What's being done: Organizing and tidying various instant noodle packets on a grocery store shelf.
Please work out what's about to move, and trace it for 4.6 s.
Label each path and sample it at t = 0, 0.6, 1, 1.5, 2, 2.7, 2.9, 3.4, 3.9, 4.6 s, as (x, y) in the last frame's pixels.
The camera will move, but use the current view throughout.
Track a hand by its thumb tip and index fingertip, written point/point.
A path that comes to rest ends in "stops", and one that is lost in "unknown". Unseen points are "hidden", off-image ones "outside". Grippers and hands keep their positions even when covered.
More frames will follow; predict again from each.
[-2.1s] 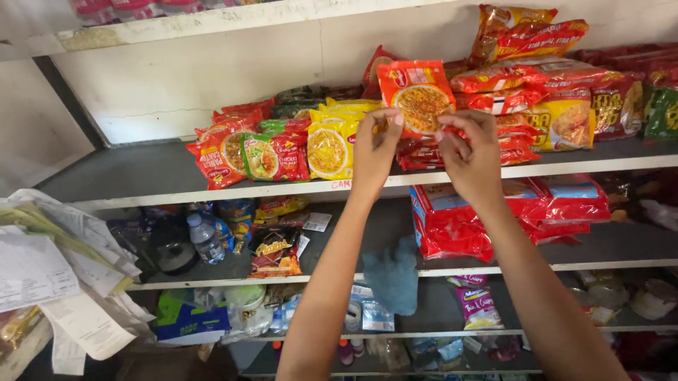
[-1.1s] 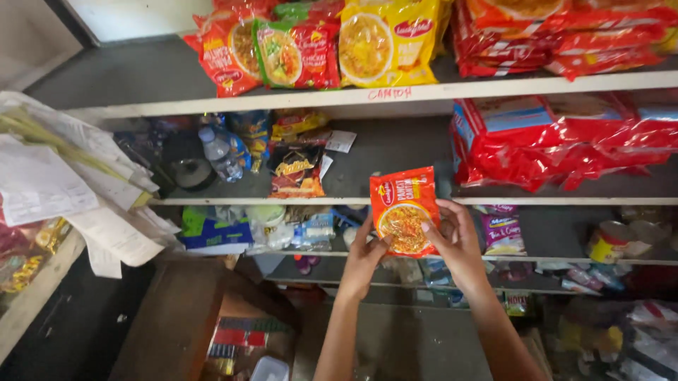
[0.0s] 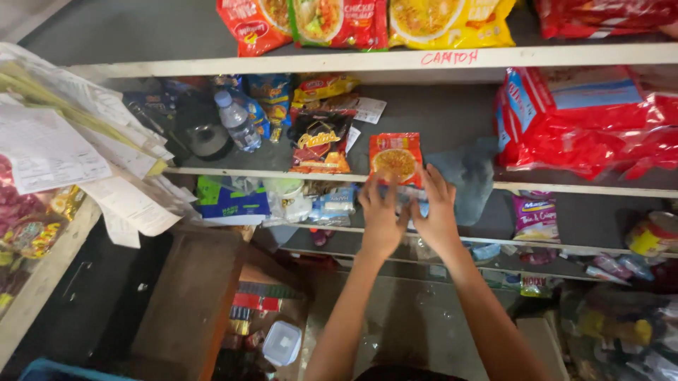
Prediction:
orange Pancit Canton noodle packet: (396, 161) (412, 161) (412, 161) (412, 161) (412, 161) hidden hidden hidden hidden hidden
orange Pancit Canton noodle packet: outside outside outside (668, 53) (452, 181) (399, 152) (400, 150) (400, 151) (401, 153) (412, 151)
left hand: (406, 207)/(396, 175) (616, 30)/outside outside (548, 120)/(610, 87) (416, 215)/(427, 200) (393, 185)/(392, 164) (398, 185)/(393, 163) (391, 184)/(389, 165) (391, 186)/(389, 168) (401, 194)/(400, 185)
right hand: (416, 201)/(420, 166) (659, 42)/outside outside (654, 116)/(673, 56) (446, 224)/(475, 174) (405, 175)/(410, 149) (403, 180)/(411, 145) (401, 179)/(412, 146) (402, 182)/(414, 150) (425, 170)/(432, 159)

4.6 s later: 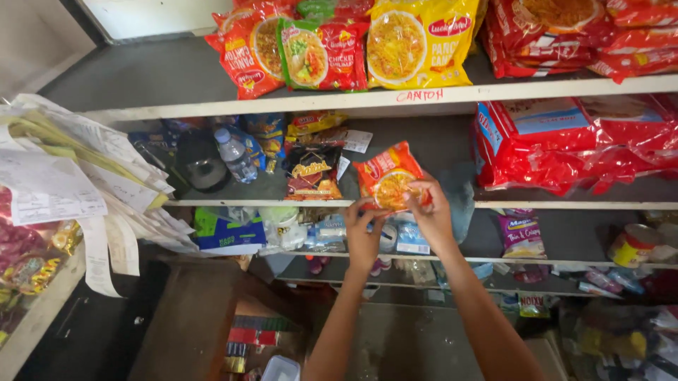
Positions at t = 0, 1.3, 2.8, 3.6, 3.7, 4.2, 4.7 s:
orange Pancit Canton noodle packet: (391, 179) (400, 186) (247, 42) (240, 27) (243, 28) (238, 35) (235, 32)
left hand: (385, 219)/(384, 211) (373, 198)/(352, 165) (238, 63)/(209, 31) (240, 71)/(252, 39) (242, 73)/(253, 42) (252, 88)/(256, 71) (235, 80)/(249, 58)
right hand: (406, 196)/(411, 185) (414, 192)/(421, 164) (274, 63)/(273, 44) (249, 87)/(260, 48) (253, 88)/(264, 48) (245, 97)/(257, 66) (249, 92)/(258, 57)

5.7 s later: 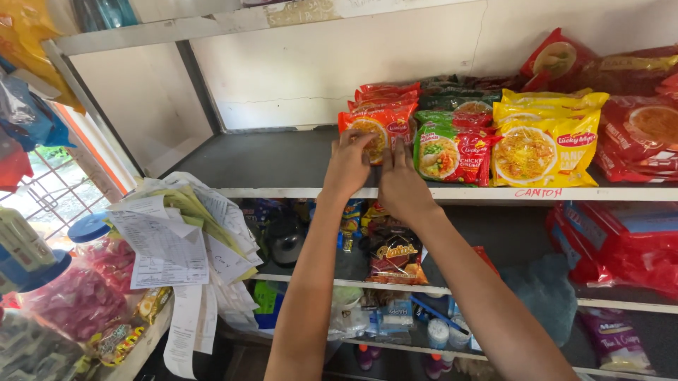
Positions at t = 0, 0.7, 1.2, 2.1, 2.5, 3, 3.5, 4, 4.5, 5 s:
orange Pancit Canton noodle packet: (482, 256) (482, 256) (482, 256) (485, 306) (483, 319) (477, 296) (473, 313) (387, 157) (374, 142) (362, 133)
orange Pancit Canton noodle packet: (376, 130) (373, 112) stops
left hand: (364, 157)/(376, 135) (448, 267)/(451, 241) (475, 318)/(479, 286) (475, 338)/(467, 325) (458, 324)/(451, 313) (477, 333)/(450, 300) (442, 325)/(419, 289) (354, 160)/(334, 136) (354, 156)/(351, 144) (356, 164)/(363, 157)
right hand: (388, 178)/(391, 146) (452, 299)/(448, 253) (490, 331)/(479, 297) (491, 325)/(494, 315) (493, 330)/(493, 313) (503, 324)/(500, 316) (497, 333)/(503, 304) (411, 177)/(410, 155) (393, 162)/(388, 146) (367, 189)/(371, 169)

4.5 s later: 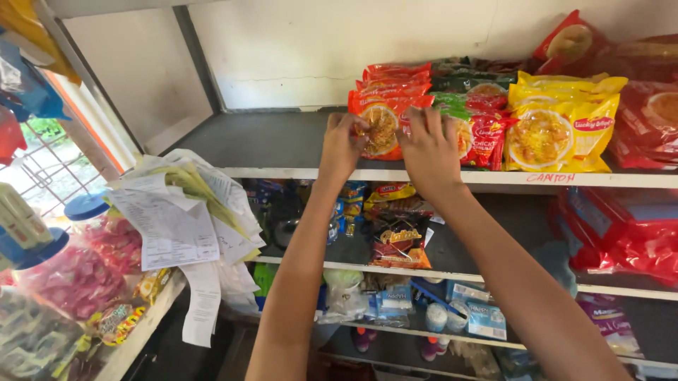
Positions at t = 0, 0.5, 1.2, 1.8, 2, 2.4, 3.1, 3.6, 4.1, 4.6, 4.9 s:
orange Pancit Canton noodle packet: (389, 125) (377, 115) (369, 123) (388, 122) (391, 121) (391, 120) (392, 132) stops
left hand: (365, 139)/(363, 126) (367, 147)/(375, 141) (366, 141)/(370, 129) (388, 131)/(385, 101) (392, 136)/(391, 104) (386, 145)/(382, 102) (453, 186)/(463, 161) (613, 199)/(630, 152) outside outside outside
right hand: (406, 146)/(401, 129) (378, 173)/(382, 153) (392, 161)/(389, 138) (395, 170)/(399, 131) (396, 168)/(403, 134) (394, 167)/(399, 135) (458, 199)/(464, 164) (632, 204)/(639, 167) outside outside outside

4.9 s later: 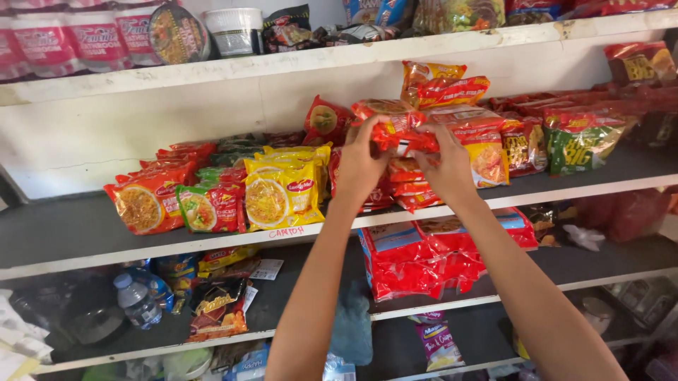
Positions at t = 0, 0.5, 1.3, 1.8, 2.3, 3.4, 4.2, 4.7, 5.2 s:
red-orange Pancit Canton noodle packet: (390, 114) (350, 133) (379, 220) (389, 320) (365, 340) (263, 380) (177, 220) (166, 198) (171, 187)
red-orange Pancit Canton noodle packet: (403, 139) (361, 157) (359, 142) stops
left hand: (391, 150)/(383, 117) (355, 161)/(339, 136) (340, 234)/(305, 207) (361, 331)/(356, 305) (335, 348)/(332, 329) (202, 371)/(202, 376) (93, 217)/(93, 213) (116, 217)/(110, 189) (135, 223)/(145, 199)
right hand: (415, 153)/(421, 128) (376, 158)/(378, 144) (430, 225)/(426, 217) (421, 300)/(416, 278) (394, 328)/(380, 321) (293, 361)/(282, 353) (196, 219)/(201, 219) (175, 222)/(162, 187) (169, 239)/(156, 211)

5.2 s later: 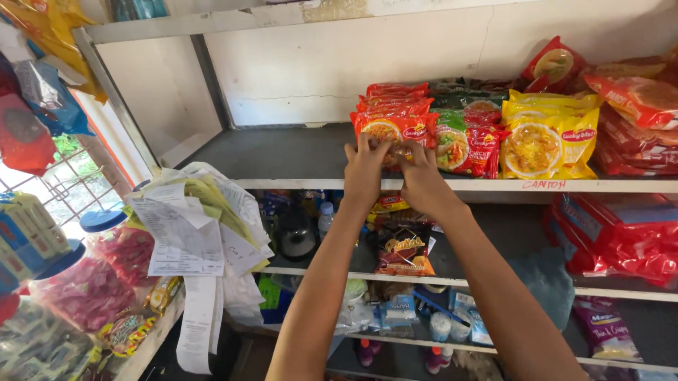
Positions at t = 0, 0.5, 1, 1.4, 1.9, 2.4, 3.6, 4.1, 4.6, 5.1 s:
left hand: (377, 166)/(392, 144) (375, 160)/(391, 140) (370, 162)/(368, 139) (376, 157)/(369, 133) (384, 175)/(379, 145) (398, 159)/(390, 135) (387, 170)/(381, 133) (386, 168)/(381, 130) (391, 151)/(384, 127) (390, 158)/(380, 129)
right hand: (407, 186)/(397, 157) (403, 186)/(394, 153) (409, 186)/(398, 154) (403, 187)/(396, 155) (400, 189)/(400, 158) (403, 186)/(403, 156) (405, 178)/(410, 153) (406, 179)/(411, 151) (408, 170)/(413, 139) (408, 180)/(411, 143)

